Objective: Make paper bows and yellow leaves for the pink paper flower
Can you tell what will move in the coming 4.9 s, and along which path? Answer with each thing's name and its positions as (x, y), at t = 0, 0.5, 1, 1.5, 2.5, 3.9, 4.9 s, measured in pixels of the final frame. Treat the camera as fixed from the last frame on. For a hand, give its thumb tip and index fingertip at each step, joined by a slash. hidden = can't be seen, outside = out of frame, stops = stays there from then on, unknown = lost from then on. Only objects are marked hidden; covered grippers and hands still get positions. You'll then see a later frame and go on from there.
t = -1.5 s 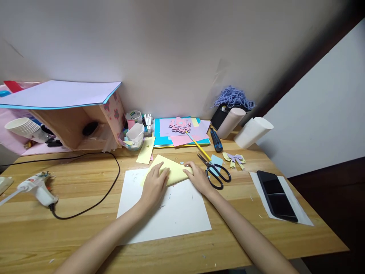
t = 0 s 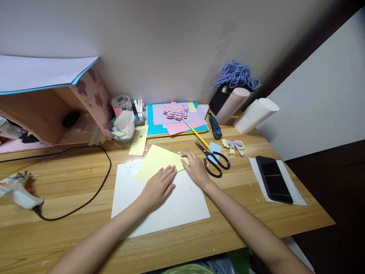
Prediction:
large yellow paper sheet: (160, 164) (159, 163) (160, 163) (156, 157) (182, 157) stops
left hand: (173, 185)/(178, 171) (174, 186)/(178, 171) (173, 186)/(179, 171) (183, 162)/(183, 162) (150, 115)/(154, 114) (152, 116)/(150, 116) (165, 117)/(167, 118)
right hand: (183, 160)/(181, 158) (178, 180)/(173, 165) (191, 179)/(186, 164) (192, 160)/(189, 158) (177, 135)/(183, 141) (175, 135)/(177, 144) (179, 132)/(179, 137)

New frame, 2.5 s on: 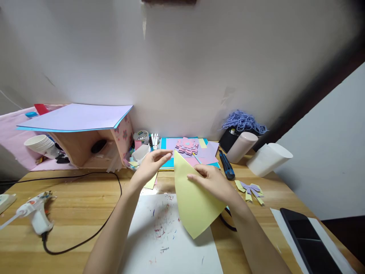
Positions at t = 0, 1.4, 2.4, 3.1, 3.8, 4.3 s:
large yellow paper sheet: (195, 199) (194, 200) (196, 198) (194, 200) (192, 202) (186, 206)
left hand: (169, 154)/(171, 153) (172, 158)/(169, 157) (182, 161)/(183, 160) (176, 157)/(177, 160) (169, 151)/(175, 156) (184, 163)/(180, 175)
right hand: (191, 175)/(196, 182) (190, 176)/(191, 184) (193, 174)/(193, 178) (191, 177)/(192, 183) (190, 178)/(190, 184) (192, 172)/(191, 172)

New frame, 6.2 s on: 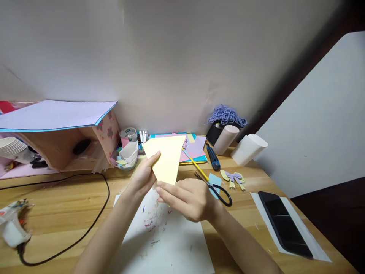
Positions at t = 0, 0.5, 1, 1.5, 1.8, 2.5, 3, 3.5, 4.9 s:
large yellow paper sheet: (166, 157) (161, 156) (183, 174) (191, 172) (182, 163) (174, 157) (183, 164) stops
black scissors: (216, 190) (216, 190) (216, 190) (216, 190) (216, 193) (203, 205) (206, 206) (206, 206) (202, 204)
left hand: (162, 153)/(168, 150) (154, 149)/(161, 149) (178, 164)/(177, 168) (180, 167)/(175, 176) (171, 159)/(165, 168) (164, 155)/(158, 165) (172, 161)/(165, 171) stops
right hand: (165, 199)/(160, 191) (187, 159)/(179, 159) (198, 181)/(198, 182) (209, 178)/(205, 181) (216, 200)/(219, 194) (204, 198)/(189, 210) (204, 196)/(190, 210) (205, 197)/(191, 211) (195, 201)/(193, 208)

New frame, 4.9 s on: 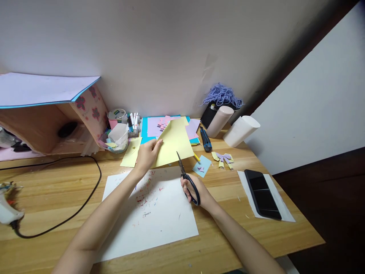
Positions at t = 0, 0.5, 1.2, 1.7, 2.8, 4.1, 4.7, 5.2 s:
large yellow paper sheet: (173, 144) (178, 148) (178, 151) (177, 152) (178, 159) (172, 172) (172, 172) (173, 177)
yellow paper offcut strip: hidden hidden hidden hidden (192, 151) (186, 156) (187, 156) (189, 159)
left hand: (162, 141)/(154, 151) (166, 145)/(157, 154) (168, 146)/(159, 155) (169, 147)/(160, 155) (174, 152)/(168, 161) (173, 151)/(170, 160) (175, 151)/(171, 161) (179, 155)/(174, 164)
right hand: (183, 179)/(182, 186) (190, 176)/(180, 185) (189, 175)/(180, 185) (183, 175)/(181, 184) (191, 173)/(182, 183) (188, 176)/(180, 186) (182, 177)/(179, 185) (187, 176)/(182, 191)

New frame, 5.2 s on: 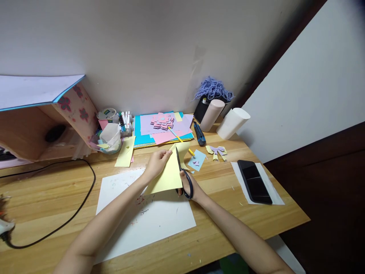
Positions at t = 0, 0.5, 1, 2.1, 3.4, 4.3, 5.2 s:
large yellow paper sheet: (168, 174) (165, 177) (167, 180) (168, 182) (167, 177) (145, 188) (155, 187)
black scissors: (183, 175) (180, 176) (182, 176) hidden (182, 172) (179, 165) (188, 166)
yellow paper offcut strip: (182, 155) (181, 154) (181, 157) (184, 166) (181, 161) stops
left hand: (172, 151)/(169, 161) (169, 149)/(167, 157) (171, 151)/(169, 160) (174, 153)/(172, 161) (168, 149)/(167, 157) (142, 171)/(142, 175) (150, 182)/(147, 168)
right hand: (181, 171)/(178, 186) (178, 174)/(176, 184) (180, 172)/(170, 183) unknown

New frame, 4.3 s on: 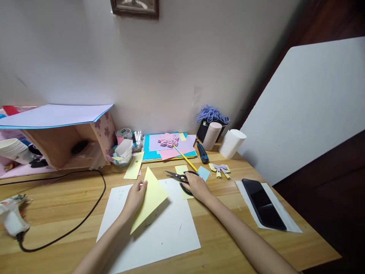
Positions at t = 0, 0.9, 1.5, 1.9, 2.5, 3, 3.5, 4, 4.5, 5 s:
large yellow paper sheet: (151, 199) (160, 198) (164, 188) (164, 195) (161, 193) (159, 193) stops
black scissors: (183, 180) (192, 181) stops
left hand: (149, 181)/(148, 186) (155, 191)/(153, 179) (151, 189)/(156, 188) (151, 199)/(155, 190) (155, 216)/(155, 210) (150, 218)/(147, 217) (148, 214)/(146, 215) (148, 213)/(141, 217) stops
right hand: (182, 183)/(184, 181) (170, 197)/(172, 201) (174, 194)/(181, 200) (172, 201)/(179, 208) (177, 206)/(174, 208) (170, 194)/(176, 197) stops

